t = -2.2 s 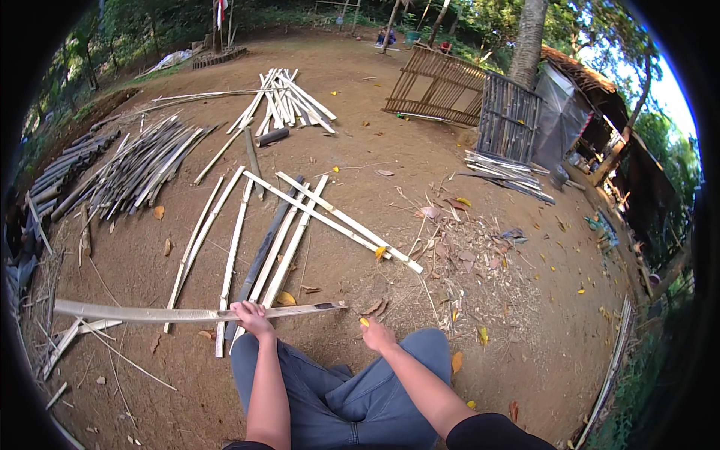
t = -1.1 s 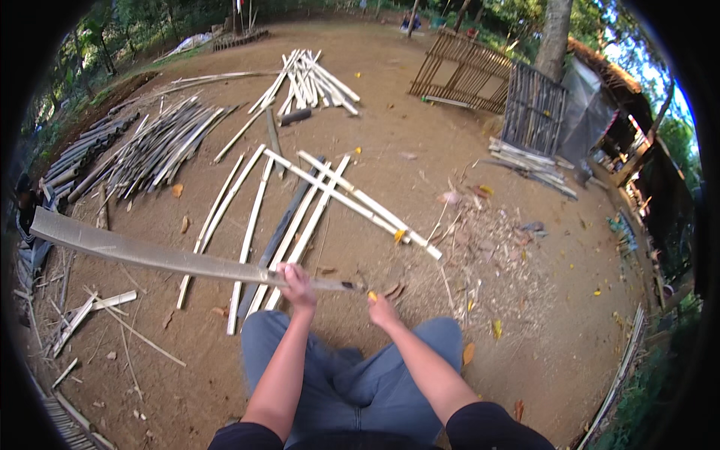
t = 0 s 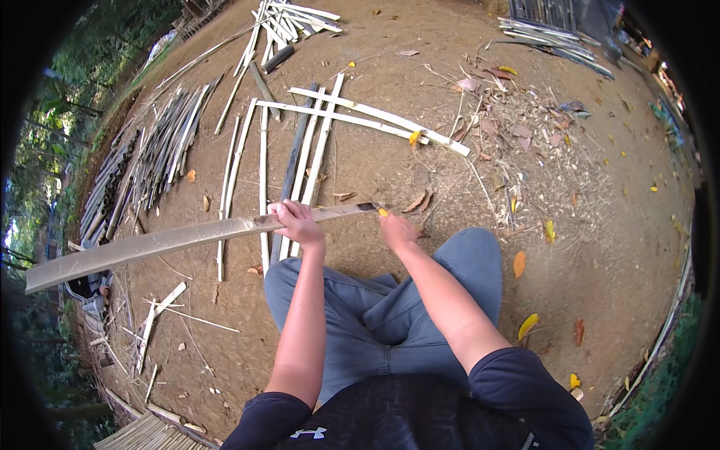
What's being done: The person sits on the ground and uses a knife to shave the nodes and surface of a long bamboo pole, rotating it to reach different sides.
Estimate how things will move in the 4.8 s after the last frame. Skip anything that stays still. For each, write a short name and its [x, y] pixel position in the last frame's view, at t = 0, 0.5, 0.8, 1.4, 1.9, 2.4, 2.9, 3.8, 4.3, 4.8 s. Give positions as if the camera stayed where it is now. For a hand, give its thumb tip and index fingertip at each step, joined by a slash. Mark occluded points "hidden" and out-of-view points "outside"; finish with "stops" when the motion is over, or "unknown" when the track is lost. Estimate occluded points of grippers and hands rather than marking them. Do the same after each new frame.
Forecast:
long split bamboo strip: [214, 231] [214, 248] [216, 253] [213, 268] [208, 273] [214, 259] [216, 261] [218, 264] [214, 277] [215, 276]
yellow-handled knife: [380, 210] [390, 206] [390, 206] [373, 214] [367, 208] [396, 213] [392, 215] [391, 214] [369, 210] [380, 216]
left hand: [280, 202]/[286, 212] [288, 213]/[295, 222] [289, 216]/[298, 226] [286, 222]/[295, 231] [286, 222]/[293, 231] [292, 216]/[301, 226] [285, 217]/[293, 225] [287, 220]/[298, 229] [282, 229]/[292, 237] [284, 226]/[292, 234]

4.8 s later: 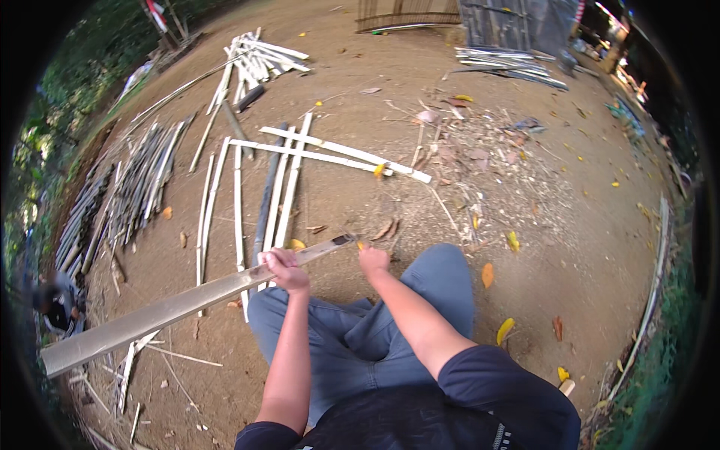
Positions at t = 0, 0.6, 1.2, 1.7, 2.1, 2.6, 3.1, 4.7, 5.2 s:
long split bamboo strip: [208, 294] [217, 287] [220, 282] [220, 278] [216, 281] [212, 284] [213, 288] [209, 294] [216, 276]
yellow-handled knife: [359, 243] [362, 240] [366, 236] [382, 242] [382, 239] [366, 241] [343, 235] [346, 237] [383, 244]
right hand: [363, 249]/[371, 246] [366, 249]/[375, 246] [372, 251]/[376, 245] [381, 247]/[390, 244] [377, 247]/[385, 244] [369, 248]/[379, 246] [350, 251]/[360, 244] [353, 249]/[362, 244] [375, 247]/[385, 244]

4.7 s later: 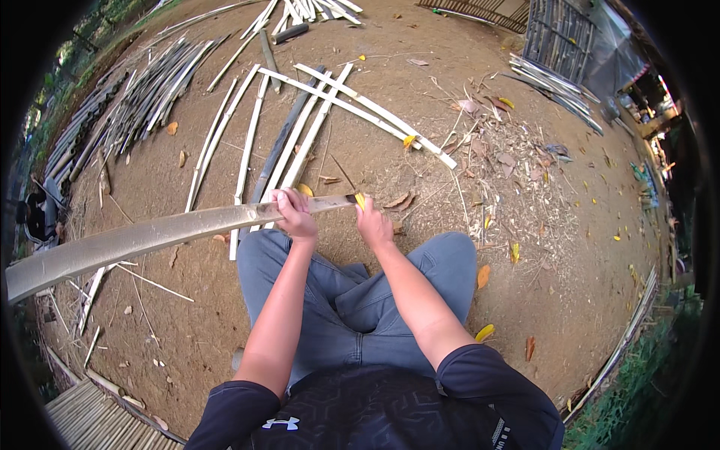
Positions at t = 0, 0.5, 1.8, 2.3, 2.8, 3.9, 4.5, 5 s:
long split bamboo strip: [200, 224] [214, 206] [215, 141] [226, 132] [250, 116] [265, 115] [260, 118] [255, 131]
yellow-handled knife: [357, 195] [391, 213] [382, 196] [377, 188] [396, 208] [391, 199] [387, 192] [382, 184]
left hand: [282, 190]/[288, 199] [301, 179]/[308, 189] [286, 151]/[292, 161] [289, 144]/[295, 154] [305, 136]/[312, 148] [312, 145]/[316, 156] [310, 146]/[317, 157] [302, 147]/[310, 156]
right hand: [360, 210]/[371, 207] [383, 214]/[393, 214] [379, 203]/[391, 204] [378, 206]/[389, 204] [392, 213]/[402, 212] [384, 213]/[396, 212] [388, 203]/[397, 204] [379, 203]/[389, 200]

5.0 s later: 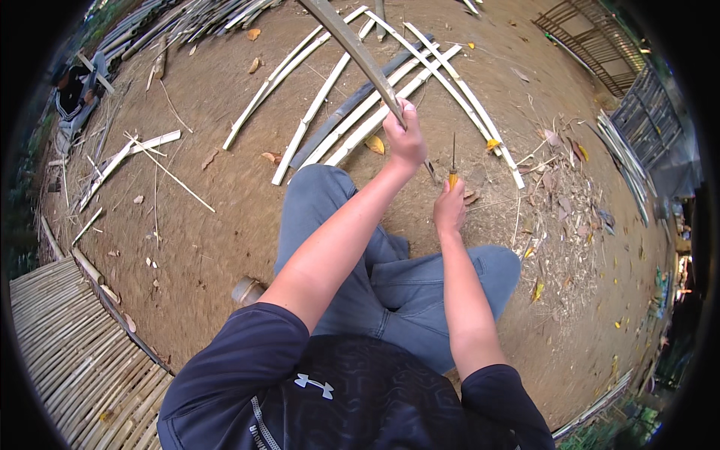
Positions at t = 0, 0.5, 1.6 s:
long split bamboo strip: [368, 64] [399, 68] [388, 66]
yellow-handled knife: [453, 172] [455, 202] [455, 202]
right hand: [444, 188]/[453, 190] [448, 202]/[457, 203] [449, 200]/[458, 205]

